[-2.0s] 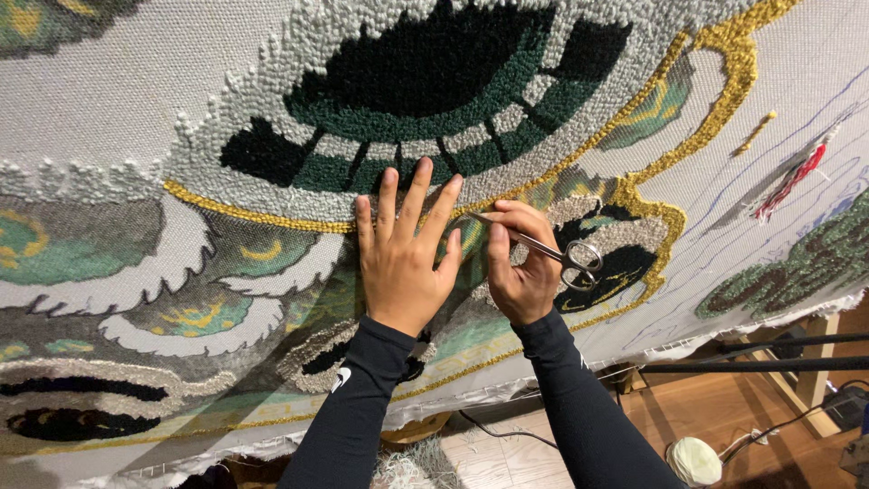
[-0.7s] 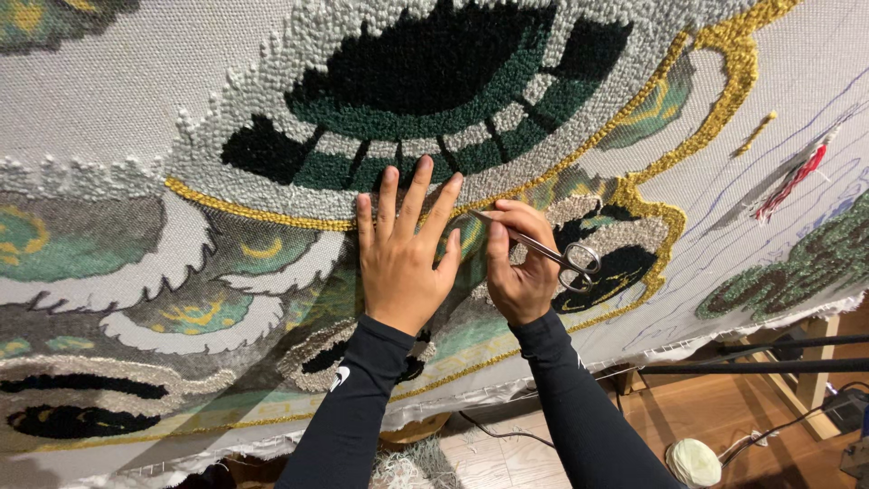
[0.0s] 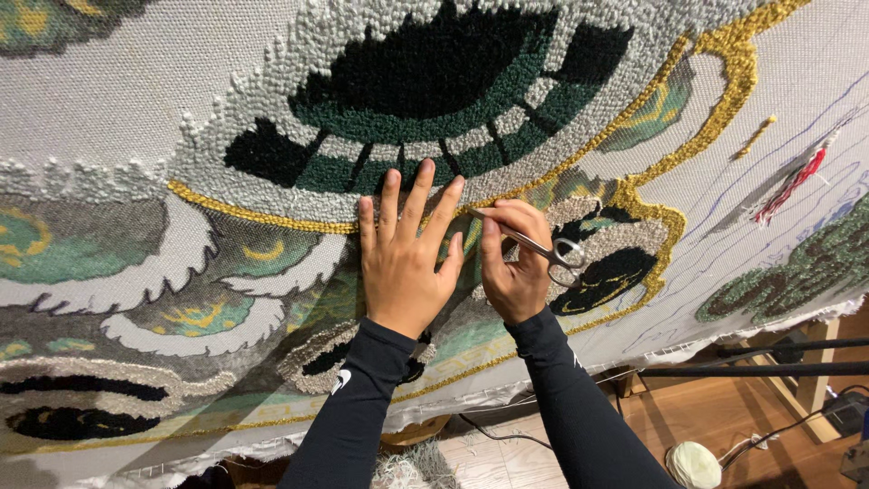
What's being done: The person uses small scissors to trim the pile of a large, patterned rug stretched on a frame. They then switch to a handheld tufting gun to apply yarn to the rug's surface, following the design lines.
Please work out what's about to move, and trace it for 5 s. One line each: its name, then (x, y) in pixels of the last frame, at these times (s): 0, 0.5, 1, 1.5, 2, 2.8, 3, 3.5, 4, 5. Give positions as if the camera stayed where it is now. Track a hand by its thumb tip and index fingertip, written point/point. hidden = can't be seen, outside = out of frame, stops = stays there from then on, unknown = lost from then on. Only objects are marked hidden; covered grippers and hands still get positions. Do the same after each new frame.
left hand: (456, 237)/(459, 181) (456, 237)/(460, 183) (457, 237)/(459, 183) (456, 239)/(459, 184) (458, 237)/(461, 183) (465, 227)/(458, 183) stops

